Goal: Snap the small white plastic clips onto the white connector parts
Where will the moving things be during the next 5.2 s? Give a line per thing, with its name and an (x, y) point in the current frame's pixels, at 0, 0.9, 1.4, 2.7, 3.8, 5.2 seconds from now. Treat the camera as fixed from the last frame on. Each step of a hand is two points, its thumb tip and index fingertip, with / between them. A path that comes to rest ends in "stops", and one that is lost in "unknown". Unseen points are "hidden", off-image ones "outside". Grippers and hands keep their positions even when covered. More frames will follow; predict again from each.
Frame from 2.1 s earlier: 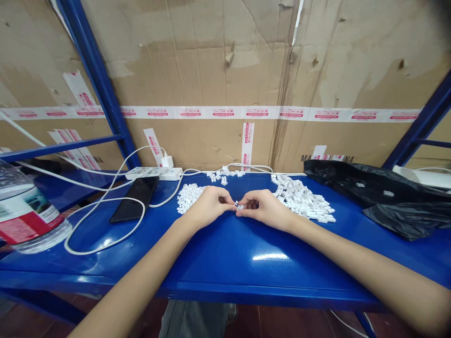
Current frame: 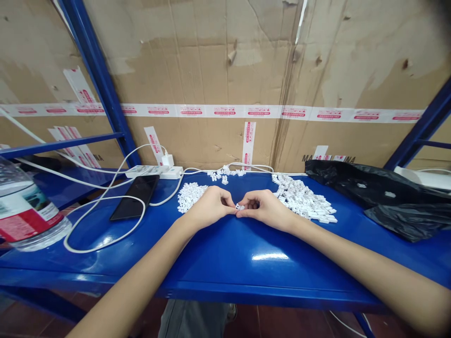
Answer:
left hand: (238, 212)/(236, 213) (238, 211)/(237, 216) (235, 211)/(237, 210) (234, 211)/(239, 209) (234, 212)/(238, 208) (235, 210)/(241, 204)

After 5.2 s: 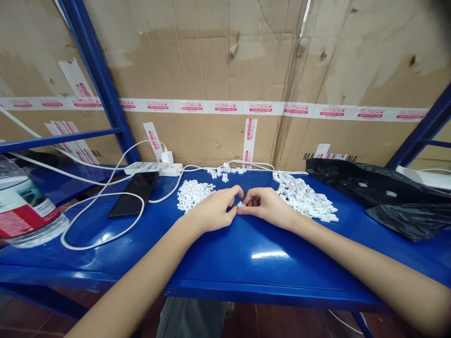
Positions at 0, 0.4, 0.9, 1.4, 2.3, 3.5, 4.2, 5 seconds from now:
white connector part: (241, 204) (249, 200) (234, 177) hidden hidden hidden hidden hidden
white connector part: hidden hidden hidden hidden (252, 187) (237, 205) (226, 221) (223, 228)
left hand: (235, 208)/(242, 202) (234, 205)/(240, 189) (233, 204)/(240, 191) (216, 192)/(215, 181) (218, 193)/(219, 198) (217, 219)/(217, 215) (218, 235)/(222, 231) (216, 235)/(219, 238)
right hand: (234, 212)/(245, 210) (239, 204)/(257, 205) (245, 190)/(245, 186) (267, 186)/(270, 184) (255, 190)/(250, 187) (234, 213)/(228, 206) (224, 233)/(220, 222) (224, 244)/(221, 227)

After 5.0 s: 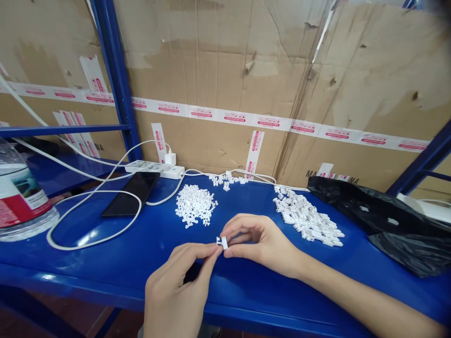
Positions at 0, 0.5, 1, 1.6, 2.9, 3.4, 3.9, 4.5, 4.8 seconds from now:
left hand: (216, 249)/(219, 253) (218, 251)/(220, 252) (219, 253)/(222, 252) (227, 256)/(213, 237) (227, 256)/(221, 245) (225, 255)/(216, 244) (227, 258)/(217, 248) (230, 258)/(217, 244) (228, 256)/(218, 243)
right hand: (225, 260)/(223, 241) (226, 261)/(224, 243) (226, 262)/(225, 243) (227, 254)/(225, 238) (225, 256)/(226, 248) (225, 249)/(226, 242) (225, 254)/(226, 248) (225, 254)/(226, 248) (227, 246)/(222, 233)

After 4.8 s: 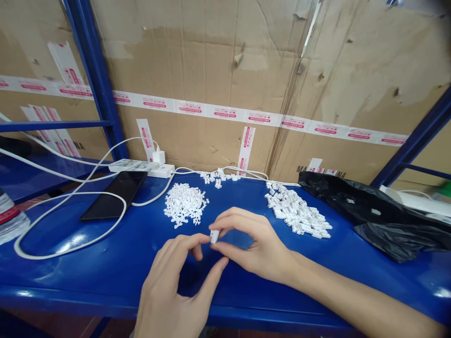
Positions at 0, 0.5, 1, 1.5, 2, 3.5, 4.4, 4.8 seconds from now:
white connector part: (214, 236) (235, 221) (232, 222) hidden hidden hidden hidden hidden
small white plastic clip: hidden hidden hidden hidden hidden (212, 224) (212, 222) (218, 234)
left hand: (217, 256)/(207, 242) (216, 253)/(207, 245) (212, 254)/(207, 250) (211, 253)/(208, 247) (210, 254)/(208, 251) (218, 260)/(214, 260) (221, 267)/(218, 260) (220, 267)/(215, 257)
right hand: (215, 245)/(210, 232) (226, 226)/(228, 222) (230, 226)/(245, 246) (239, 211)/(236, 207) (269, 193)/(266, 195) (219, 227)/(210, 225) (214, 226)/(212, 226) (222, 234)/(217, 237)

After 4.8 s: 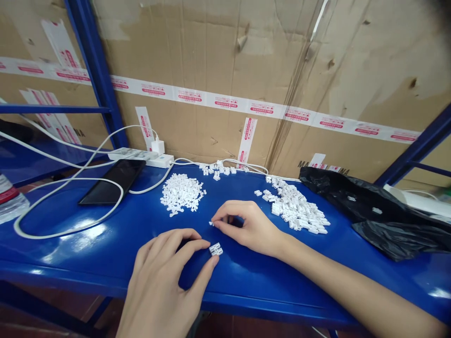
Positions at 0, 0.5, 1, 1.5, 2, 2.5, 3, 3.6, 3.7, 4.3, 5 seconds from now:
white connector part: (216, 250) (208, 246) (207, 246) (207, 247) (207, 246) (208, 246) (206, 247) (214, 241) (222, 218) (223, 191) hidden
small white plastic clip: (211, 223) (205, 239) (203, 242) (203, 242) (206, 243) (205, 243) (204, 244) hidden hidden hidden hidden
left hand: (212, 255)/(208, 246) (205, 250)/(202, 247) (203, 251)/(200, 250) (203, 250)/(201, 250) (203, 252)/(201, 250) (204, 250)/(202, 250) (204, 250)/(201, 248) (200, 256)/(195, 235) (196, 254)/(192, 234) (198, 249)/(198, 239) (200, 252)/(199, 241)
right hand: (215, 224)/(211, 227) (208, 240)/(205, 240) (209, 243)/(203, 245) (209, 245)/(202, 250) (219, 240)/(206, 246) (219, 242)/(207, 246) (216, 245)/(209, 252) (214, 246)/(205, 247) (221, 223)/(213, 219) (231, 210)/(227, 181) (260, 194)/(260, 197)

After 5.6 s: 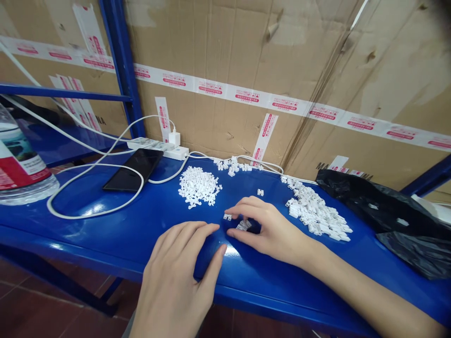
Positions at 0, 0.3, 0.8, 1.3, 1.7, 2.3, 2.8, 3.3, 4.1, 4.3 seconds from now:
white connector part: (228, 217) (229, 214) (229, 214) (229, 214) (229, 214) (235, 205) (249, 201) (244, 207) stops
small white plastic clip: hidden hidden hidden (211, 199) (238, 205) hidden hidden (260, 190) (244, 202) (244, 202)
white connector part: (244, 225) (255, 213) (264, 209) (272, 205) hidden hidden hidden hidden hidden hidden
left hand: (219, 244)/(218, 228) (216, 250)/(236, 221) (223, 251)/(232, 228) (220, 248)/(230, 235) (221, 248)/(229, 236) (233, 208)/(226, 209) (249, 204)/(242, 203) (243, 207)/(247, 207) (241, 207)/(238, 212) (242, 210)/(237, 214)
right hand: (231, 231)/(224, 217) (246, 213)/(237, 211) (261, 197)/(259, 203) (227, 218)/(208, 207) (241, 203)/(236, 207) (242, 204)/(241, 208) (256, 200)/(254, 206) (264, 190)/(259, 194) (250, 205)/(241, 204) (249, 204)/(241, 205)

